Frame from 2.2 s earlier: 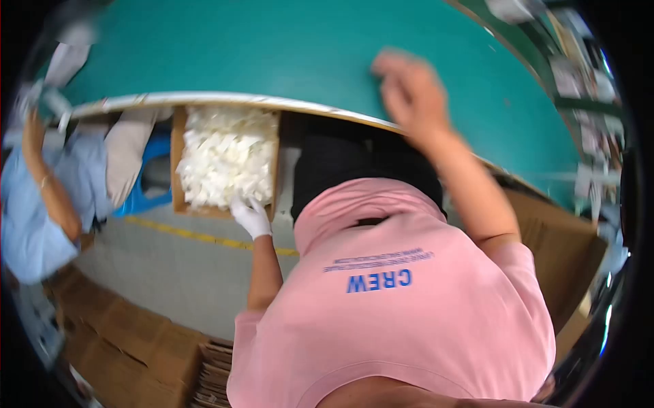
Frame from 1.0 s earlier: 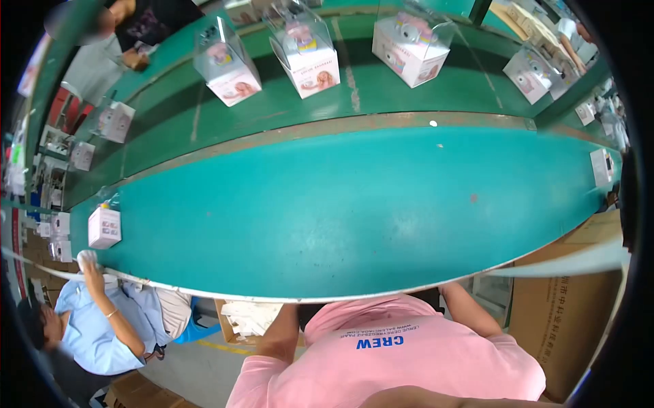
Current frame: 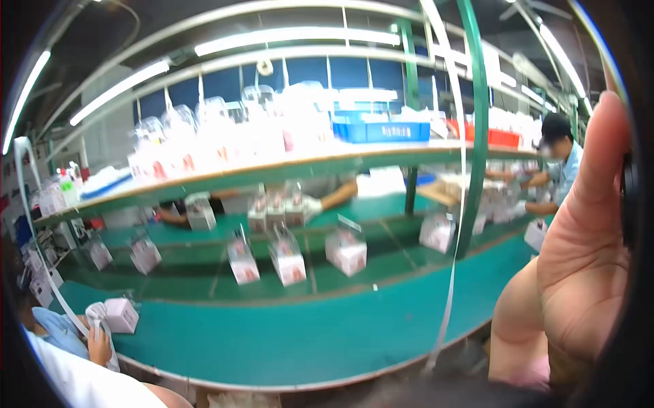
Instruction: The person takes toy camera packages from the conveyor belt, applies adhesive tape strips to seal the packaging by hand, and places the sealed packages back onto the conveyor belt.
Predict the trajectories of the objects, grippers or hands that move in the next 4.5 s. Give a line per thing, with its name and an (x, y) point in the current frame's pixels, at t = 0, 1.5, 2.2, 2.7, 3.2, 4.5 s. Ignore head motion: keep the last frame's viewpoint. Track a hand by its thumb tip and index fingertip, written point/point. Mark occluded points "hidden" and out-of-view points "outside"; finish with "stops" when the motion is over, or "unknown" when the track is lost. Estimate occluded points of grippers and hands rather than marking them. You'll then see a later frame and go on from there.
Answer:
toy camera package with clear lid: (287, 255) (287, 255) (310, 252) (368, 245) (399, 241) (375, 308)
toy camera package with clear lid: (346, 247) (346, 247) (341, 243) (393, 234) (420, 227) (425, 245)
left hand: (102, 320)/(54, 250) (237, 244)/(232, 234) (289, 246)/(302, 245) (349, 243)/(357, 242) (374, 234)/(372, 239) (357, 281)/(355, 275)
right hand: (565, 339)/(594, 317) (323, 265)/(322, 252) (346, 260)/(367, 234) (389, 255)/(410, 231) (409, 262)/(419, 251) (401, 326)/(397, 306)

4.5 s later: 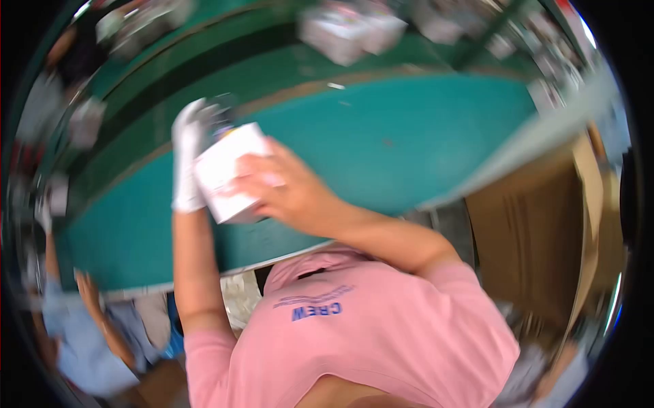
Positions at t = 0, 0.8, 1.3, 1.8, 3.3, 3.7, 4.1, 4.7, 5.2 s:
long white sticker tape strip: (526, 145) (526, 145) (467, 216) (438, 186) (380, 182) (392, 176) (354, 180) (346, 178) (344, 173)
left hand: (195, 124)/(204, 106) (365, 233)/(378, 200) (411, 244)/(425, 193) (349, 178)/(403, 186) (344, 163)/(330, 172) (350, 183)/(358, 169) (333, 178)/(335, 158) (326, 172)/(328, 151) (331, 172)/(333, 152)
right hand: (261, 208)/(237, 186) (467, 193)/(467, 188) (472, 239)/(472, 229) (468, 195)/(467, 189) (396, 224)/(382, 207) (380, 196)/(375, 189) (372, 186)/(368, 179) (356, 186)/(354, 180) (347, 178)/(348, 172)

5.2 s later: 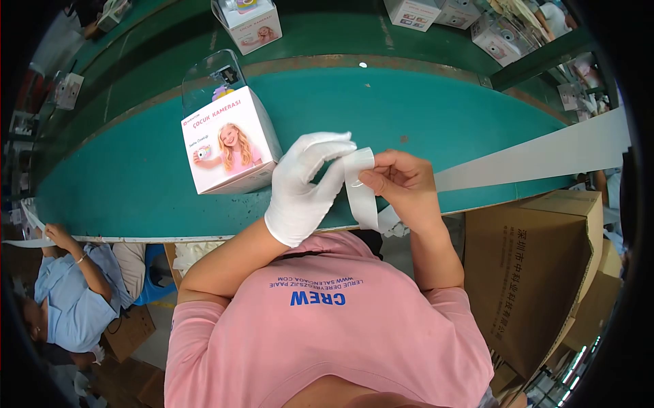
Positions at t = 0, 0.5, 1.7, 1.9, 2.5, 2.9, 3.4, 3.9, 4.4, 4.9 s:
toy camera package with clear lid: (229, 131) (229, 131) (229, 131) (256, 131) (301, 135) (313, 137) (332, 132) (365, 125) (358, 111) (349, 144)
long white sticker tape strip: (360, 184) (355, 179) (255, 217) (296, 196) (365, 156) (345, 127) (369, 119) (467, 156) (422, 182) (468, 176)
left hand: (342, 167)/(349, 145) (341, 177)/(345, 158) (173, 55)/(197, 46) (205, 96)/(206, 70) (283, 150)/(236, 101) (297, 142)/(254, 98) (317, 135)/(305, 91) (354, 128)/(362, 93) (282, 59)/(279, 52) (328, 189)/(301, 82)
right hand: (360, 179)/(362, 171) (354, 163)/(356, 155) (258, 205)/(254, 201) (284, 166)/(285, 155) (339, 123)/(339, 125) (314, 107)/(313, 98) (337, 99)/(340, 87) (455, 144)/(454, 131) (418, 141)/(411, 128) (448, 151)/(450, 153)

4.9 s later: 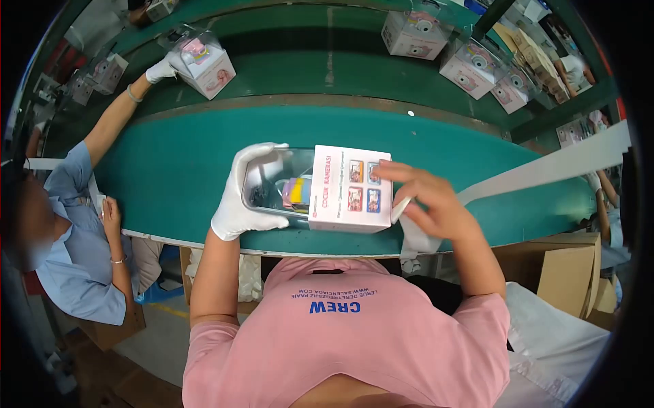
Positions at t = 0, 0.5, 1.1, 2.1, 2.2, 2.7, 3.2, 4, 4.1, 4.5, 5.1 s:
toy camera package with clear lid: (322, 188) (343, 174) (343, 174) (389, 169) (390, 170) (404, 175) (423, 177) (357, 189) (323, 168) (158, 160) (181, 166)
long white sticker tape strip: (412, 224) (394, 218) (426, 183) (433, 167) (427, 167) (438, 174) (489, 185) (469, 189) (445, 207) (540, 177) (487, 114)
left hand: (288, 228)/(274, 143) (361, 220)/(356, 192) (397, 176)/(394, 164) (393, 181)/(371, 133) (391, 182)/(376, 137) (411, 187)/(406, 163) (424, 196)/(428, 171) (343, 192)/(283, 175) (326, 183)/(245, 162) (175, 153)/(120, 182) (476, 51)/(466, 45)
right hand: (395, 202)/(396, 204) (380, 201)/(388, 202) (407, 156)/(408, 155) (432, 153)/(434, 151) (428, 154)/(430, 150) (425, 164)/(426, 153) (481, 185)/(473, 161) (410, 250)/(397, 228) (441, 208)/(438, 172) (539, 156)/(545, 146) (485, 93)/(484, 90)

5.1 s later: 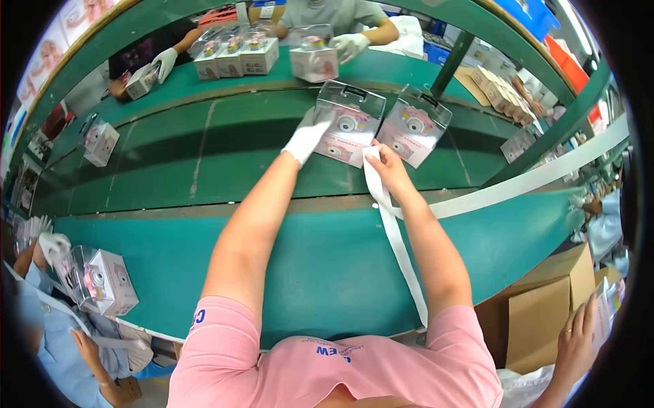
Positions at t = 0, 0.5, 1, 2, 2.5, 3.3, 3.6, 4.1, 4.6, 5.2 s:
toy camera package with clear lid: (346, 124) (332, 261) (339, 302) (339, 302) (352, 317) (337, 330) (333, 328) (328, 326) (334, 349) (341, 350)
long white sticker tape strip: (378, 184) (378, 315) (394, 334) (380, 368) (400, 337) (356, 344) (353, 340) (436, 306) (412, 346) (410, 361)
left hand: (333, 116)/(330, 110) (310, 278)/(322, 264) (341, 351)/(340, 337) (349, 362)/(350, 364) (340, 351)/(290, 308) (340, 352)/(298, 329) (332, 350)/(310, 327) (327, 353)/(309, 324) (257, 350)/(248, 285) (307, 376)/(316, 339)
right hand: (370, 159)/(369, 155) (367, 297)/(371, 291) (380, 330)/(388, 324) (367, 355)/(370, 354) (401, 322)/(402, 321) (344, 339)/(344, 329) (343, 335)/(344, 326) (414, 298)/(412, 286) (399, 335)/(404, 331) (407, 345)/(413, 349)

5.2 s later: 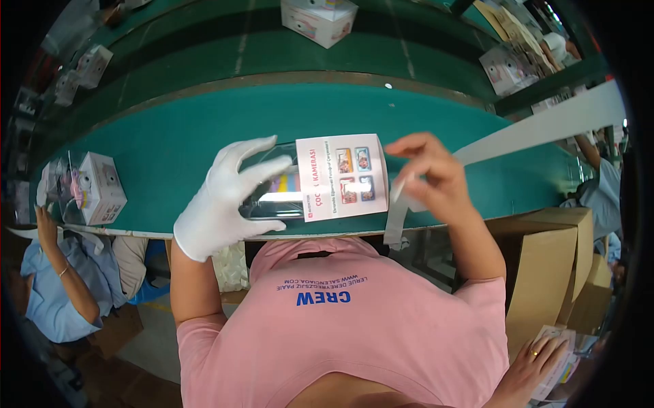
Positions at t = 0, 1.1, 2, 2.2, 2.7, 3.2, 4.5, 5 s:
toy camera package with clear lid: (317, 180) (309, 188) (316, 194) (310, 198) (311, 199) (316, 202) (94, 174) (83, 177)
long white sticker tape strip: (401, 202) (360, 214) (344, 190) (332, 191) (336, 195) (433, 193) (492, 158) (440, 203)
left hand: (278, 226)/(286, 152) (333, 214)/(328, 215) (320, 218)/(276, 159) (320, 216)/(281, 171) (314, 222)/(301, 189) (317, 221)/(309, 166) (104, 167)/(64, 172) (424, 186)/(422, 163)
right hand: (395, 178)/(402, 183) (345, 195)/(354, 196) (339, 177)/(343, 174) (327, 181)/(329, 171) (332, 187)/(337, 172) (422, 185)/(417, 171) (496, 131)/(491, 133) (430, 174)/(433, 176)

